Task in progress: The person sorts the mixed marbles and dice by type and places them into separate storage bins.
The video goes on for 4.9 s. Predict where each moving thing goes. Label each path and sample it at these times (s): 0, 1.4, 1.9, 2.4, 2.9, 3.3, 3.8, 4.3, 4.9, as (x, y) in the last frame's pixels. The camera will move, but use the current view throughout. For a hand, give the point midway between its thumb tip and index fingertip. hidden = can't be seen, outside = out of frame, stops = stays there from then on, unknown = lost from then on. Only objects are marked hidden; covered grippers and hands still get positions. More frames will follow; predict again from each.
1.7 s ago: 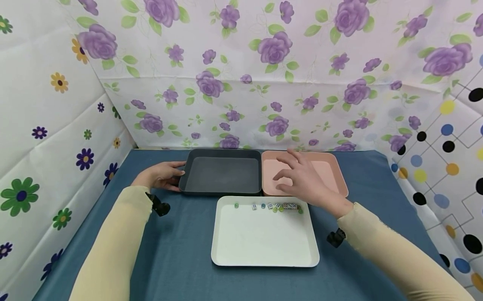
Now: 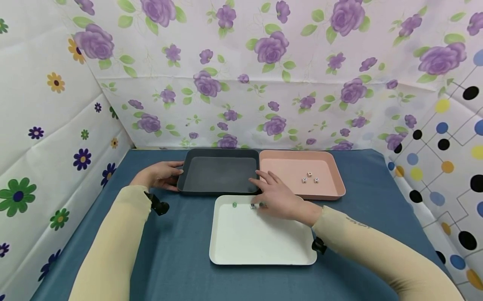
white die: (253, 206) (260, 215) (262, 208) (267, 200) (272, 188) (279, 177) (287, 172) (298, 170) (298, 174)
right hand: (252, 206) (260, 214) (261, 208) (266, 198) (271, 188) (277, 177) (285, 174) (295, 171) (294, 174)

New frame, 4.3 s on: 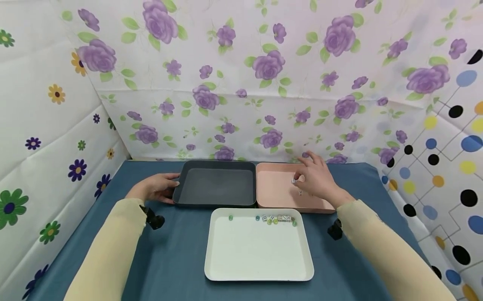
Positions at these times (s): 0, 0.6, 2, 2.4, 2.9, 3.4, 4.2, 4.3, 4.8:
right hand: (291, 182) (291, 186) (283, 186) (278, 196) (274, 203) (271, 209) (264, 221) stops

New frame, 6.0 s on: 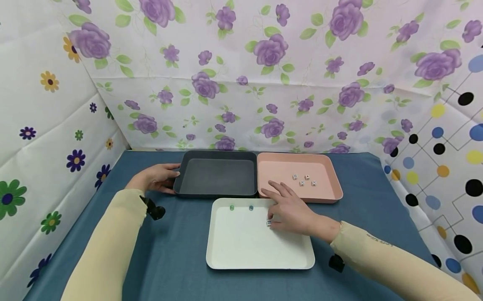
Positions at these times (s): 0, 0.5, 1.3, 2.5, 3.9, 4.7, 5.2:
white die: (269, 222) (269, 222) (275, 205) (301, 170) (318, 188) hidden hidden
right hand: (267, 221) (268, 221) (273, 203) (300, 172) (316, 186) (306, 182) (298, 185)

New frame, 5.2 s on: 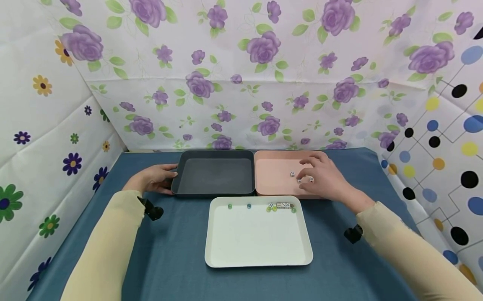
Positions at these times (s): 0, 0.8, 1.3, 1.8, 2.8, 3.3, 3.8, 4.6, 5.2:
yellow-green glass marble: (268, 209) (268, 209) (268, 209) (268, 209) (269, 208) (268, 206) (268, 205) (267, 189) (261, 178)
right hand: (295, 182) (279, 192) (272, 200) (267, 204) (266, 207) unknown

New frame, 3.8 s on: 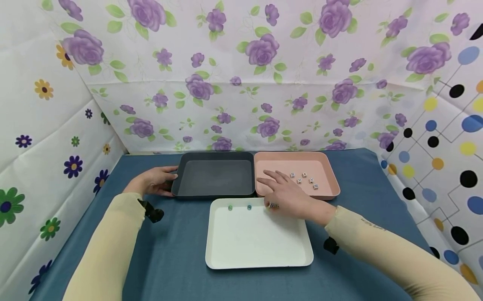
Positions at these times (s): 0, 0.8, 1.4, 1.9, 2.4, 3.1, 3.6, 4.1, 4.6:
yellow-green glass marble: (268, 206) (267, 190) (261, 179) (261, 178) (256, 174) (245, 178) (244, 182) hidden hidden
right hand: (266, 206) (265, 190) (259, 179) (259, 177) (254, 174) (243, 176) (241, 181) (244, 177) (248, 173)

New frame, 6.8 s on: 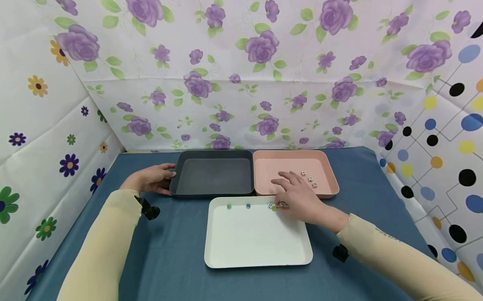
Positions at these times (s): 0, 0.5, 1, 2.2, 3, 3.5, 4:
right hand: (275, 206) (274, 207) (273, 209) (273, 208) (273, 199) (273, 191) (272, 184)

